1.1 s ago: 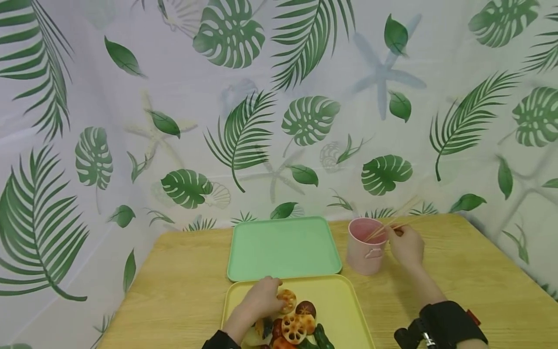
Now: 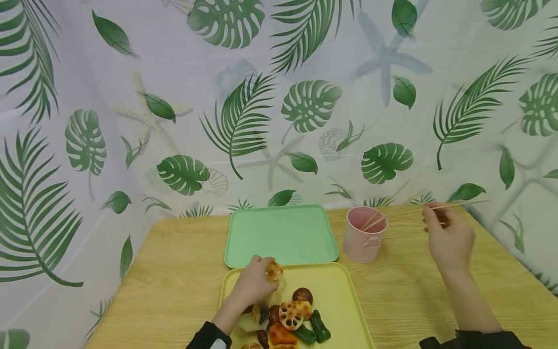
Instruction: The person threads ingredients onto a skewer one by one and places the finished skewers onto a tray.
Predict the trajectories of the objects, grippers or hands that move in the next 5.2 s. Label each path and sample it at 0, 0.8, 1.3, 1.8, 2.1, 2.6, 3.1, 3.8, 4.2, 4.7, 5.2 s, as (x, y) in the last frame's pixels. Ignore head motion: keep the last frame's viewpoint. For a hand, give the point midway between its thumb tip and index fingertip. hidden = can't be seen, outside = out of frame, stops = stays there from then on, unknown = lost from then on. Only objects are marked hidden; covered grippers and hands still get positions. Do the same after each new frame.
wooden skewer: (453, 205) (332, 279) (288, 293) (289, 291) (289, 288) (294, 289) (290, 285) (289, 284) (291, 263) (288, 249) (289, 248)
lotus root slice: (274, 271) (263, 261) (266, 255) (267, 254) (269, 256) (277, 262) (251, 244) (263, 256) (287, 258) (299, 261) (300, 262)
left hand: (285, 263) (275, 253) (276, 248) (276, 248) (278, 250) (284, 256) (264, 240) (274, 251) (294, 253) (307, 256) (307, 256)
right hand: (421, 203) (330, 272) (299, 300) (301, 299) (302, 296) (297, 286) (315, 303) (320, 307) (318, 287) (319, 273) (317, 274)

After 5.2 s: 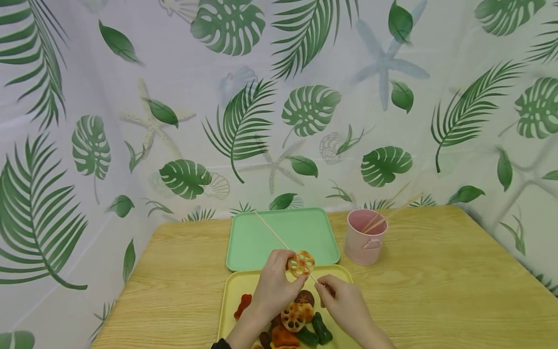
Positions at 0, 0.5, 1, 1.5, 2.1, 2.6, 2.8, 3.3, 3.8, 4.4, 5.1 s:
wooden skewer: (290, 250) (294, 249) (332, 249) (328, 259) (329, 262) (327, 275) (326, 281) (322, 300) (317, 302) (322, 302) (323, 308)
lotus root slice: (302, 264) (307, 261) (347, 264) (345, 277) (346, 280) (346, 291) (345, 296) (339, 312) (336, 315) (344, 313) (346, 320)
lotus root slice: (293, 317) (293, 317) (294, 314) (294, 315) (284, 300) (268, 284) (262, 277) (254, 268) (256, 268) (258, 275) (261, 281)
left hand: (309, 257) (309, 260) (306, 302) (304, 308) (297, 293) (282, 274) (276, 268) (266, 259) (270, 260) (272, 266) (274, 272)
right hand: (319, 276) (324, 272) (359, 275) (361, 288) (361, 291) (362, 298) (363, 305) (360, 317) (359, 319) (368, 314) (369, 319)

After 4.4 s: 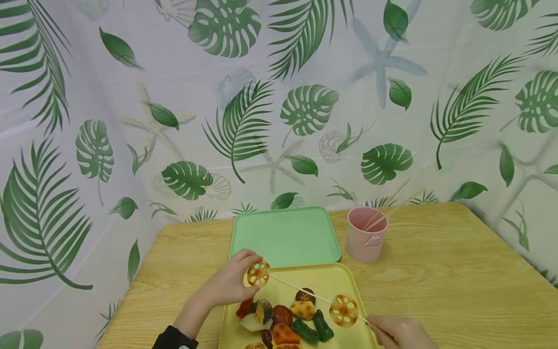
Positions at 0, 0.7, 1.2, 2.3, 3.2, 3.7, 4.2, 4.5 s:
wooden skewer: (322, 300) (323, 305) (323, 307) (323, 312) (326, 313) (321, 306) (320, 299) (319, 304)
lotus root slice: (344, 310) (346, 317) (345, 319) (344, 323) (347, 323) (341, 320) (339, 311) (339, 317)
lotus root slice: (258, 273) (261, 279) (262, 278) (263, 278) (264, 280) (265, 270) (263, 261) (262, 264)
left hand: (272, 265) (274, 271) (277, 270) (278, 272) (280, 273) (279, 266) (276, 254) (277, 258)
right hand: (368, 311) (369, 316) (367, 319) (367, 329) (370, 327) (364, 323) stops

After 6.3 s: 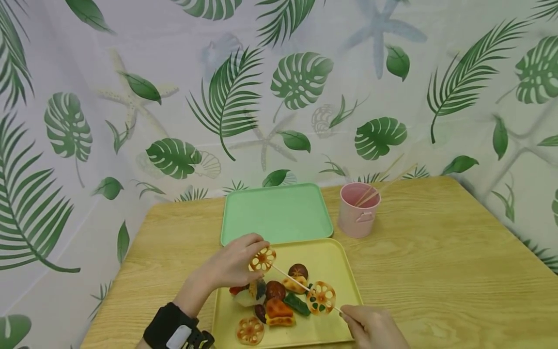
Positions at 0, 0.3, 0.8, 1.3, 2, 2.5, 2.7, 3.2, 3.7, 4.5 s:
wooden skewer: (308, 289) (306, 289) (300, 279) (304, 281) (298, 277) (299, 274) (299, 273) (322, 269) (334, 262) (322, 272)
lotus root slice: (321, 298) (319, 296) (313, 288) (321, 290) (310, 285) (312, 281) (312, 280) (329, 275) (350, 278) (339, 287)
lotus root slice: (262, 259) (267, 260) (274, 263) (278, 268) (289, 273) (293, 269) (293, 268) (306, 257) (327, 256) (315, 266)
gray and yellow fish piece: (257, 288) (257, 288) (257, 288) (257, 288) (257, 288) (257, 288) (257, 288) (257, 288) (254, 282) (253, 276)
left hand: (278, 252) (281, 254) (284, 256) (289, 264) (299, 267) (304, 262) (303, 261) (278, 251) (270, 278) (262, 270)
right hand: (345, 304) (341, 302) (336, 292) (344, 292) (333, 289) (334, 286) (333, 286) (346, 285) (366, 287) (356, 295)

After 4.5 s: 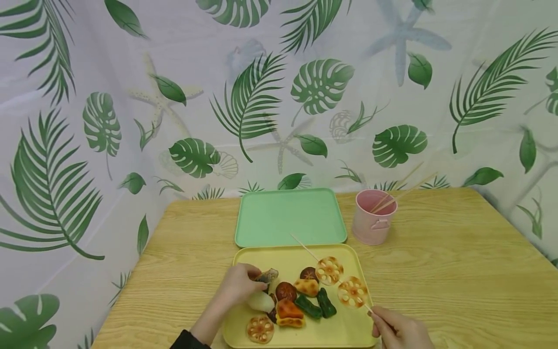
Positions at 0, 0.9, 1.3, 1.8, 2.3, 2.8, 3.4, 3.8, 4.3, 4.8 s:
wooden skewer: (336, 276) (326, 285) (330, 286) (331, 286) (330, 286) (322, 279) (314, 268) (312, 267) (315, 265) (323, 265)
lotus root slice: (353, 293) (345, 302) (348, 304) (349, 303) (347, 303) (338, 296) (327, 285) (326, 283) (327, 282) (336, 279)
lotus root slice: (329, 270) (320, 279) (324, 280) (325, 280) (323, 280) (317, 273) (309, 263) (307, 262) (310, 258) (317, 259)
gray and yellow fish piece: (267, 276) (281, 236) (285, 236) (284, 236) (283, 236) (278, 234) (296, 247) (294, 246) (296, 240) (301, 243)
left hand: (275, 271) (286, 235) (289, 235) (291, 236) (290, 236) (288, 236) (303, 251) (302, 245) (302, 239) (294, 243)
right hand: (371, 303) (366, 314) (369, 315) (372, 315) (366, 310) (359, 306) (344, 297) (344, 293) (342, 295) (352, 292)

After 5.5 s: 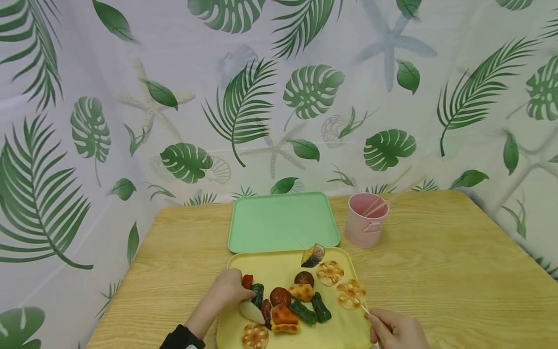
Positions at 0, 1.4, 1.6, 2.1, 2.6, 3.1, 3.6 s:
wooden skewer: (337, 280) (319, 284) (314, 286) stops
lotus root slice: (351, 294) (334, 299) (330, 301) stops
lotus root slice: (330, 272) (311, 277) (307, 280) stops
gray and yellow fish piece: (313, 256) (292, 261) stops
red pepper piece: (247, 282) (254, 237) (259, 237) (264, 239) stops
left hand: (260, 281) (264, 236) (268, 236) (273, 238) stops
right hand: (366, 303) (354, 309) (351, 310) stops

